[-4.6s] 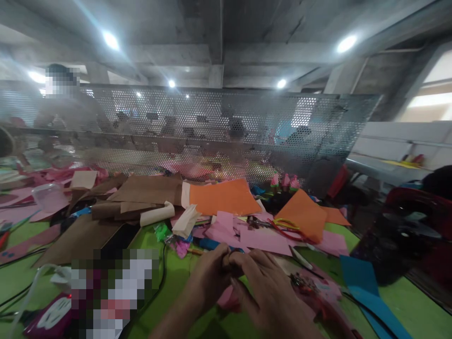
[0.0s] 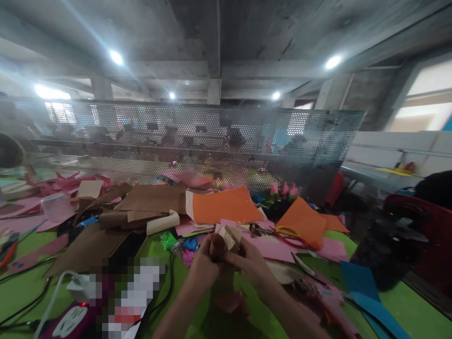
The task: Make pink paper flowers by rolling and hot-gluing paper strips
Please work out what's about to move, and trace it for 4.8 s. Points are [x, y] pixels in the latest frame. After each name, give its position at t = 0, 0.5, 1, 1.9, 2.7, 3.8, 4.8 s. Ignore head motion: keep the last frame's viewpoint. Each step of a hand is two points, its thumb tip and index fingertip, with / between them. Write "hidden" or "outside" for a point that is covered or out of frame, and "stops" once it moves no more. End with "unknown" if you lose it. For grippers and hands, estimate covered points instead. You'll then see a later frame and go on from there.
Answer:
brown paper cone: [217, 247] [211, 245] [207, 242] [217, 250] [220, 252] [223, 259] [221, 254]
cream paper scrap: [230, 237] [231, 240] [226, 250] [238, 250] [251, 246] [241, 252] [225, 250]
left hand: [232, 265]/[225, 240] [231, 252]/[223, 247] [224, 250]/[219, 244] [234, 260]/[228, 256] [231, 259]/[225, 253] [242, 270]/[238, 264] [231, 265]/[226, 262]
right hand: [224, 254]/[222, 235] [229, 243]/[226, 235] [238, 236]/[233, 226] [233, 248]/[238, 244] [242, 245]/[247, 242] [236, 256]/[237, 237] [232, 257]/[225, 254]

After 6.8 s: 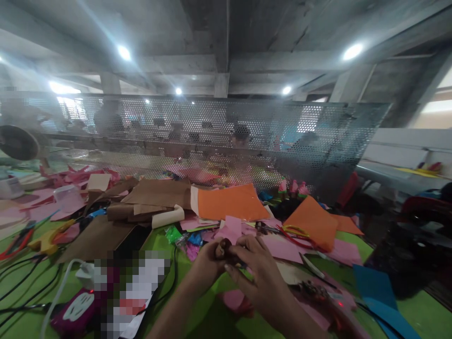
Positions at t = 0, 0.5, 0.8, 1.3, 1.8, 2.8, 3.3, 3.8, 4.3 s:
brown paper cone: [223, 250] [224, 252] [222, 251] [223, 251] [222, 249] [211, 240] [214, 242] [225, 252] [229, 252]
curled pink paper strips: [236, 301] [236, 301] [236, 301] [236, 301] [236, 301] [238, 298] [250, 254] [250, 253] [258, 246]
left hand: [239, 265]/[227, 257] [242, 271]/[234, 257] [241, 271]/[234, 259] [239, 270]/[233, 259] [242, 265]/[227, 257] [225, 241]/[221, 243] [233, 246]/[228, 244] [246, 262]/[239, 260] [247, 264]/[241, 253]
right hand: [231, 264]/[227, 260] [235, 263]/[227, 254] [235, 264]/[224, 253] [233, 266]/[222, 258] [234, 264]/[223, 253] [250, 336]/[239, 302] [250, 255]/[256, 255] [246, 264]/[250, 253] [258, 251]/[260, 257]

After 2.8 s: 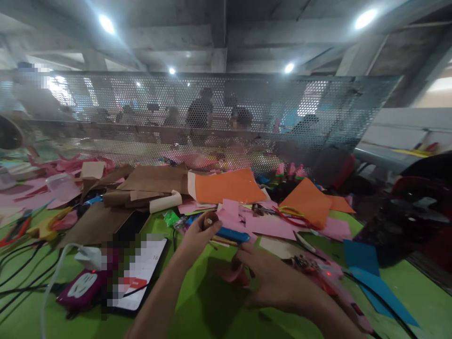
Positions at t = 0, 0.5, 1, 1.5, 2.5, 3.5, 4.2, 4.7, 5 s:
brown paper cone: [209, 221] [212, 223] [223, 232] [227, 232] [237, 250] [232, 253] stops
curled pink paper strips: [235, 272] [247, 233] [247, 232] [255, 225] [246, 239] [238, 238] stops
left hand: [223, 222]/[219, 224] [230, 227]/[226, 225] [243, 240]/[237, 239] [244, 243]/[239, 233] [243, 261]/[244, 252] [236, 228]/[237, 250] [234, 232]/[238, 246] [235, 235]/[239, 249] [234, 235]/[242, 243]
right hand: [246, 303]/[236, 275] [247, 234]/[253, 234] [243, 242]/[247, 232] [255, 230]/[257, 235] [246, 241]/[250, 252] [245, 248]/[240, 244] [244, 246]/[239, 247] [244, 254]/[240, 252] [241, 251]/[242, 251]

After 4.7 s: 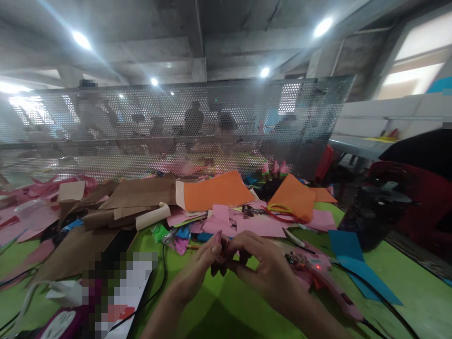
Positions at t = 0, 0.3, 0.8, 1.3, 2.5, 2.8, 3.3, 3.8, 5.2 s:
curled pink paper strips: [222, 245] [222, 245] [221, 244] [221, 243] [230, 244] [226, 240] [228, 245] stops
left hand: [221, 242]/[227, 255] [221, 242]/[231, 249] [219, 241]/[228, 251] [220, 242]/[233, 245] [232, 250]/[228, 252] [227, 246]/[228, 243] [234, 250]/[230, 252] [227, 246]/[230, 250] [225, 236]/[228, 250]
right hand: [232, 261]/[227, 260] [228, 259]/[228, 259] [229, 260]/[222, 252] [229, 259]/[224, 257] [232, 255]/[230, 260] [228, 259]/[229, 266] [223, 264]/[226, 266] [225, 268]/[223, 267] [228, 249]/[226, 243]

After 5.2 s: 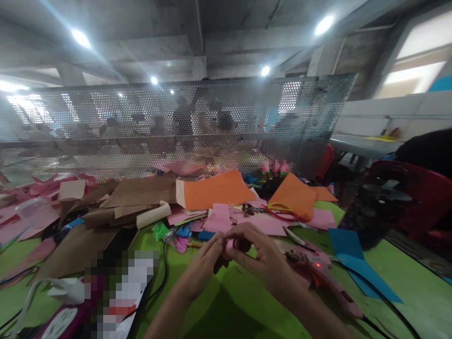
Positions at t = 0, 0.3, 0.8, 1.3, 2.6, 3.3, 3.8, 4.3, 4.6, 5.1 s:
brown paper cone: hidden hidden hidden [217, 256] [221, 261] [218, 261] [220, 262] [223, 264] [224, 264] hidden
curled pink paper strips: [230, 247] [227, 250] [227, 248] [221, 241] [227, 244] [224, 239] [226, 241] [229, 242] [228, 244] [229, 247]
left hand: [226, 235]/[229, 248] [222, 234]/[226, 254] [238, 246]/[236, 243] [219, 230]/[229, 241] [226, 240]/[232, 241] [222, 236]/[228, 233] [226, 239]/[232, 245] [229, 243]/[232, 247] [229, 245]/[231, 248] [236, 251]/[234, 254]
right hand: [229, 247]/[227, 241] [231, 249]/[227, 247] [229, 258]/[220, 239] [233, 247]/[230, 248] [231, 255]/[229, 262] [231, 255]/[229, 260] [231, 256]/[230, 266] [233, 254]/[231, 262] [235, 253]/[233, 260] [236, 243]/[231, 245]

